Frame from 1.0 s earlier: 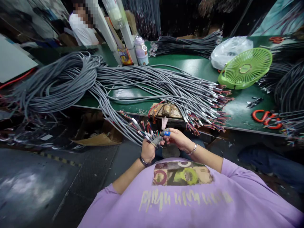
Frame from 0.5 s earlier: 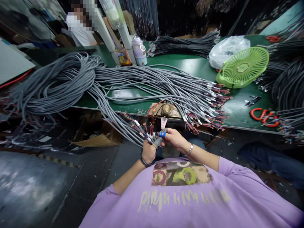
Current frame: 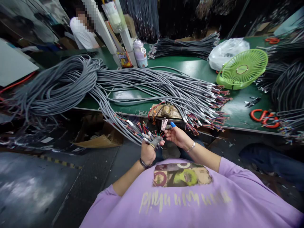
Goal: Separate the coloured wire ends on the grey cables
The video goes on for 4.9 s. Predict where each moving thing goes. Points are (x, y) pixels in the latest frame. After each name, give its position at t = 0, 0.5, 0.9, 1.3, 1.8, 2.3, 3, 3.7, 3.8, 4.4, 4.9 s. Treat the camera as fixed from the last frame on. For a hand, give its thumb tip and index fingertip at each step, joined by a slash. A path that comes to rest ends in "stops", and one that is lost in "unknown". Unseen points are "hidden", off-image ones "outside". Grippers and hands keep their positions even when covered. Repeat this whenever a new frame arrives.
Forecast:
left hand: (159, 137)/(160, 140) (162, 133)/(163, 138) (162, 135)/(163, 139) (161, 136)/(162, 140) (164, 140)/(164, 145) (163, 135)/(164, 138) (165, 134)/(165, 136) (162, 137)/(164, 141) (163, 137)/(164, 143) stops
right hand: (169, 122)/(165, 129) (165, 116)/(161, 123) (169, 115)/(162, 124) (165, 126)/(163, 134) (165, 134)/(165, 137) (165, 118)/(161, 124) (167, 116)/(161, 124) (166, 135)/(165, 136) (164, 138)/(165, 137) stops

